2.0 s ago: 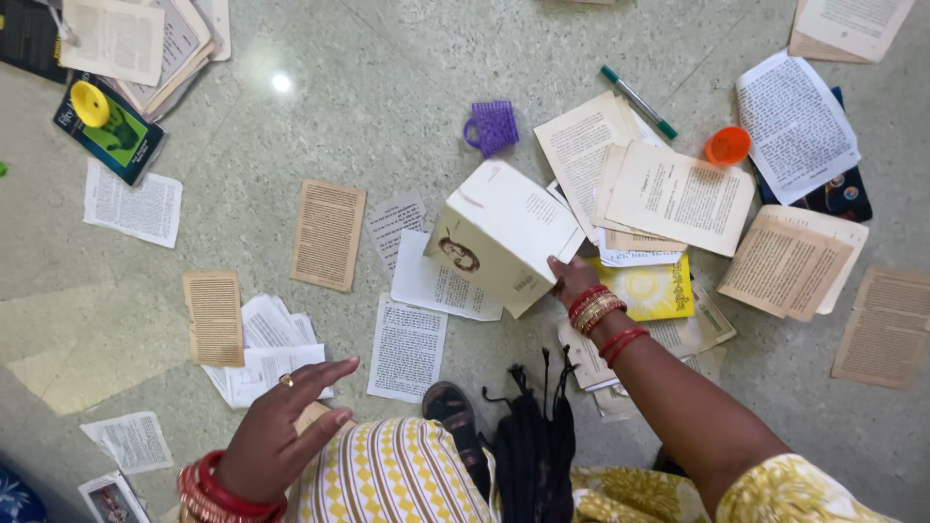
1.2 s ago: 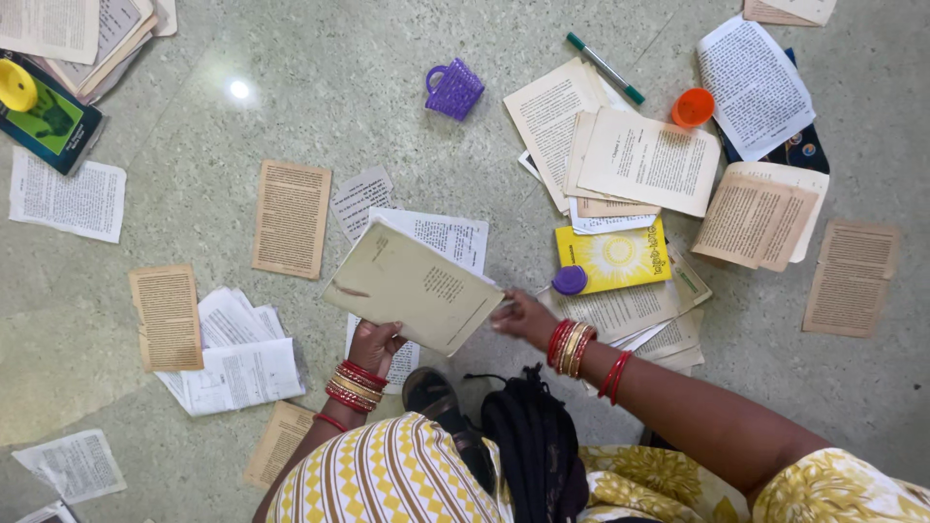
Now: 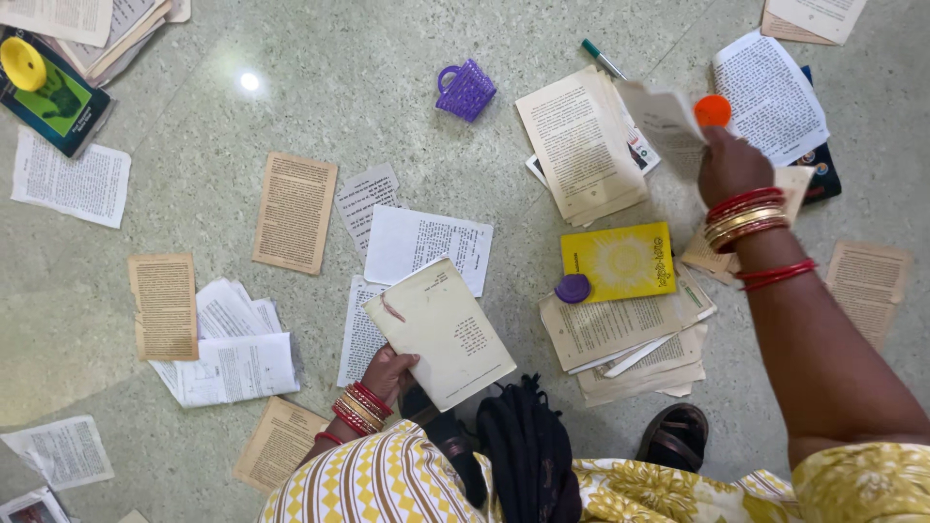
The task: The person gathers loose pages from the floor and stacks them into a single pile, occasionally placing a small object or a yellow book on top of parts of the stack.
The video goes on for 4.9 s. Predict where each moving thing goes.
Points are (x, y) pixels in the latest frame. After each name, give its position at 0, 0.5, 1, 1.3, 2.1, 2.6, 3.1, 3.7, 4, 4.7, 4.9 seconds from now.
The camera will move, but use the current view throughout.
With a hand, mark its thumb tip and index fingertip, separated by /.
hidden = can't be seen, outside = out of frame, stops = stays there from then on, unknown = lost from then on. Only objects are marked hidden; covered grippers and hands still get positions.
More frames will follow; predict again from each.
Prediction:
cream book cover: (440, 334) (449, 328) (444, 323) (419, 337) hidden hidden hidden hidden hidden hidden hidden
bunch of white and cream pages with a chapter heading: (668, 128) (602, 183) (593, 193) (470, 291) (421, 287) (431, 299) (453, 328) (458, 325) (460, 330) (443, 333) (437, 330)
left hand: (414, 356)/(419, 342) (420, 347)/(427, 330) (416, 340)/(422, 324) (412, 325)/(422, 308) (421, 317)/(424, 293) (429, 321)/(424, 306) (437, 335)/(441, 326) (435, 332)/(444, 323) (439, 337)/(448, 327) (429, 322)/(431, 311) (423, 319)/(424, 306)
right hand: (706, 147)/(702, 139) (645, 189)/(642, 175) (623, 206)/(623, 186) (510, 282)/(503, 263) (463, 304)/(466, 266) (474, 302)/(468, 281) (486, 321)/(485, 310) (493, 321)/(491, 309) (492, 326)/(491, 313) (475, 317)/(486, 289) (465, 326)/(489, 278)

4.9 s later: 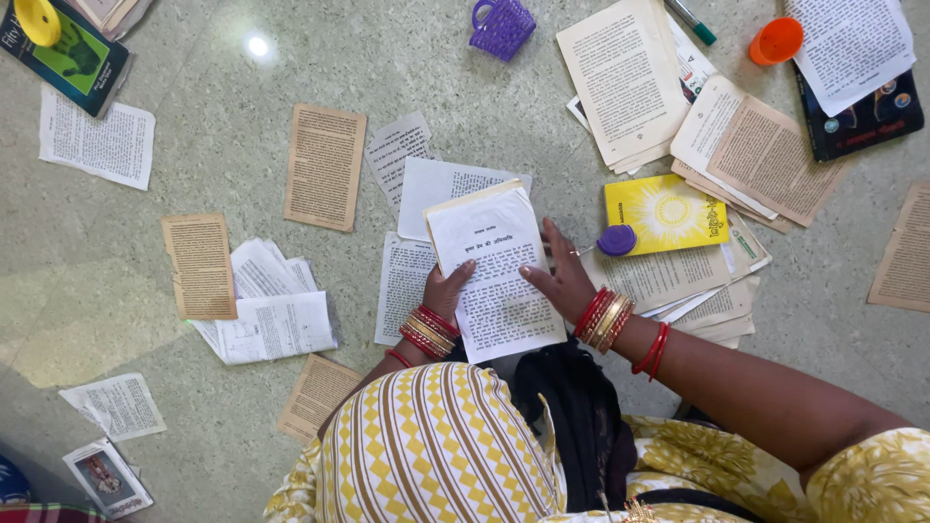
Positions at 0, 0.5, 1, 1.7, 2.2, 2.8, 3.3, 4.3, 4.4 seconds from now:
bunch of white and cream pages with a chapter heading: (496, 272) (486, 266) (487, 268) (486, 268) (485, 269) (483, 269) (477, 254) (484, 262) (487, 261)
bunch of tan aged pages: (761, 154) (761, 154) (761, 154) (761, 154) (761, 154) (761, 154) (761, 154) (843, 84) (872, 84)
left hand: (471, 264)/(470, 252) (462, 258)/(466, 250) (464, 260)/(468, 249) (462, 258)/(467, 250) (459, 258)/(465, 249) (460, 261)/(465, 252) (451, 249)/(450, 235) (459, 255)/(459, 244) (463, 253)/(463, 242)
right hand: (519, 270)/(543, 219) (541, 354)/(526, 329) (543, 331)/(524, 326) (534, 346)/(515, 339) (532, 342)/(518, 336) (529, 341)/(516, 333) (588, 283)/(584, 277) (825, 141)/(829, 128) (859, 127)/(861, 120)

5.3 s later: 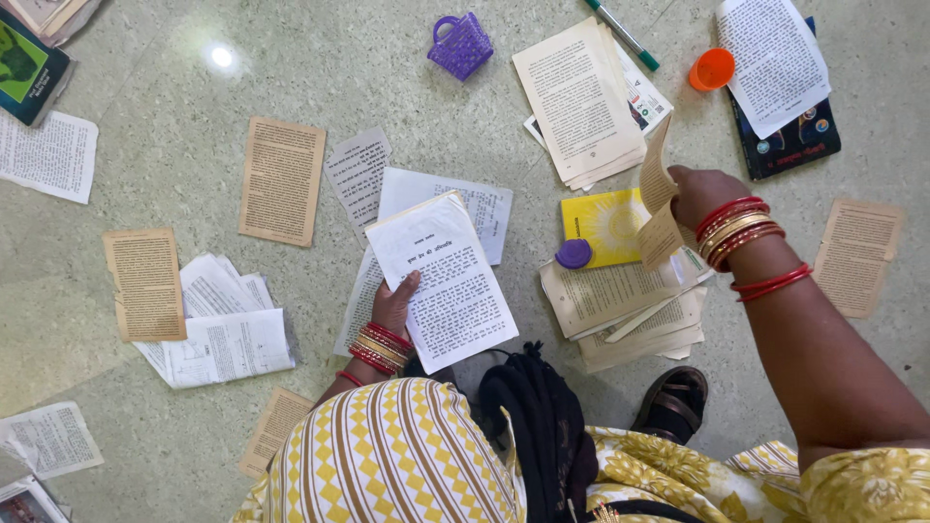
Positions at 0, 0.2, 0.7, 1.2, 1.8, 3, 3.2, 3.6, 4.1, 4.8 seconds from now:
bunch of white and cream pages with a chapter heading: (442, 282) (442, 285) (444, 284) (445, 285) (446, 286) (450, 288) (432, 307) (412, 290) (422, 346) (411, 329)
bunch of tan aged pages: (661, 196) (656, 196) (648, 201) (629, 190) (717, 95) (541, 238) (458, 266) (446, 302) (421, 303) (389, 268)
left hand: (416, 275)/(419, 265) (415, 276)/(417, 266) (418, 275)/(420, 265) (420, 276)/(421, 266) (420, 277)/(422, 267) (427, 279)/(427, 269) (425, 277)/(427, 267) (413, 275)/(426, 267) (417, 275)/(424, 266) (373, 259)/(380, 246)
right hand: (674, 200)/(671, 172) (666, 193)/(671, 196) (659, 203)/(665, 188) (652, 213)/(655, 198) (687, 153)/(709, 124) (565, 242)/(571, 225) (556, 279)/(532, 254) (493, 296)/(501, 275) (477, 304)/(492, 262) (502, 307)/(513, 299)

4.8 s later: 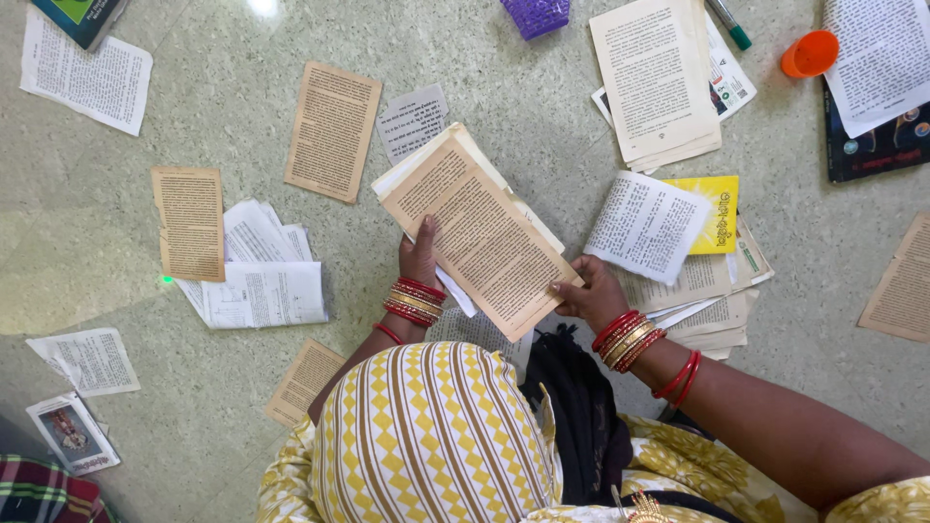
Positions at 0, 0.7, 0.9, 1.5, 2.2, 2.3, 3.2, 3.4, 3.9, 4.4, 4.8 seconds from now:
bunch of tan aged pages: (482, 235) (478, 240) (478, 240) (477, 236) (476, 225) (483, 231) (491, 232) (489, 232) (487, 227) (496, 237) (502, 232)
left hand: (427, 219)/(432, 207) (415, 217)/(432, 207) (411, 216)/(425, 205) (410, 214)/(423, 201) (411, 215)/(425, 198) (422, 216)/(437, 202) (435, 221)/(444, 205) (435, 222)/(442, 206) (428, 217)/(435, 200) (440, 223)/(446, 209) (442, 225)/(451, 214)
right hand: (553, 284)/(565, 277) (553, 300)/(559, 289) (558, 297)/(565, 289) (575, 278)/(570, 268) (690, 171)/(701, 163) (656, 192)/(661, 181) (568, 270)/(565, 252) (564, 276)/(566, 258) (575, 271)/(586, 249) (565, 274)/(563, 260) (570, 262)/(567, 250)

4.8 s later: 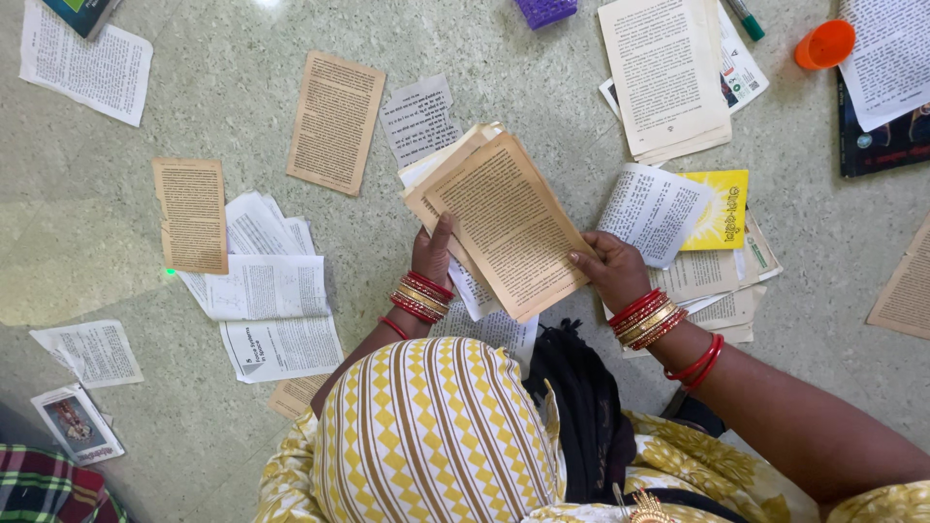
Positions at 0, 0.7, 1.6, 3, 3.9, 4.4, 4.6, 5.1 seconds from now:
bunch of tan aged pages: (504, 225) (500, 226) (498, 227) (493, 229) (488, 242) (484, 267) (479, 269) (491, 325)
white half-printed page: (654, 214) (654, 214) (654, 214) (654, 214) (625, 224) (545, 226) (537, 232) (518, 241)
left hand: (444, 218)/(453, 207) (457, 222)/(461, 207) (455, 220)/(461, 207) (458, 224)/(466, 213) (460, 233)/(460, 224) (474, 241)/(480, 233) (478, 244)/(484, 236) (487, 247)/(489, 236)
right hand: (573, 256)/(571, 244) (555, 261)/(563, 224) (565, 247)/(560, 213) (553, 253)/(554, 229) (642, 215)/(659, 191) (530, 284)/(510, 262) (516, 294)/(502, 270) (490, 310)/(488, 295)

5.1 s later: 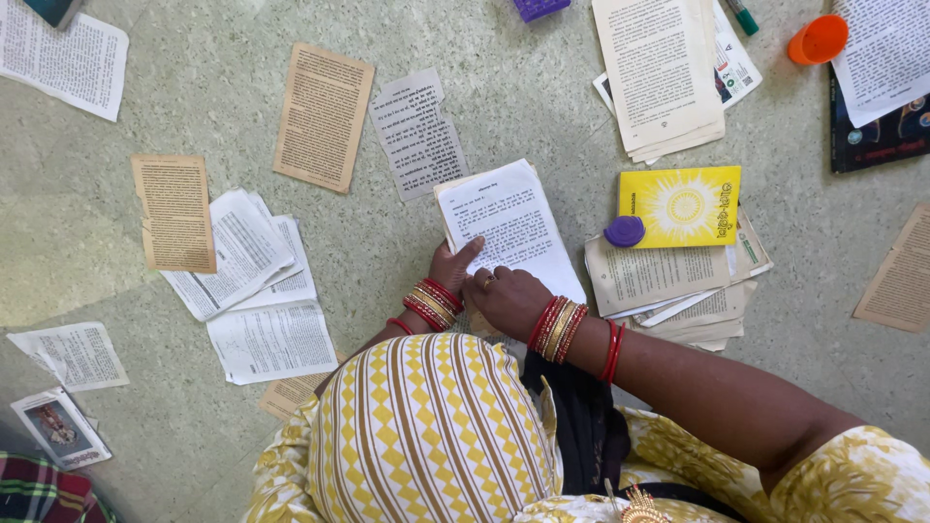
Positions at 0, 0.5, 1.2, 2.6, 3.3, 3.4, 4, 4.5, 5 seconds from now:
bunch of tan aged pages: (482, 320) (455, 298) (454, 293) (452, 289) (452, 294) (452, 295) (454, 297) (442, 176) (452, 297)
white half-printed page: (509, 234) (482, 227) (482, 224) (482, 224) (480, 224) (480, 225) (483, 227) (485, 238) (476, 225)
small round purple lid: (623, 231) (623, 231) (571, 250) (560, 249) stops
yellow book: (679, 206) (679, 206) (679, 206) (742, 149) (738, 170) stops
bunch of beige and white printed papers: (673, 273) (673, 273) (696, 264) (669, 205) (621, 177) (618, 169) (601, 160) (609, 132) (681, 148)
left hand: (478, 241)/(479, 230) (451, 223)/(449, 212) stops
right hand: (481, 304)/(479, 289) (565, 269)/(555, 264) (617, 267)/(597, 235) (665, 172)/(670, 160) (646, 192)/(656, 160) (649, 189)/(654, 156) (638, 190)/(635, 157) (641, 166)/(651, 147) (670, 168)/(699, 138)

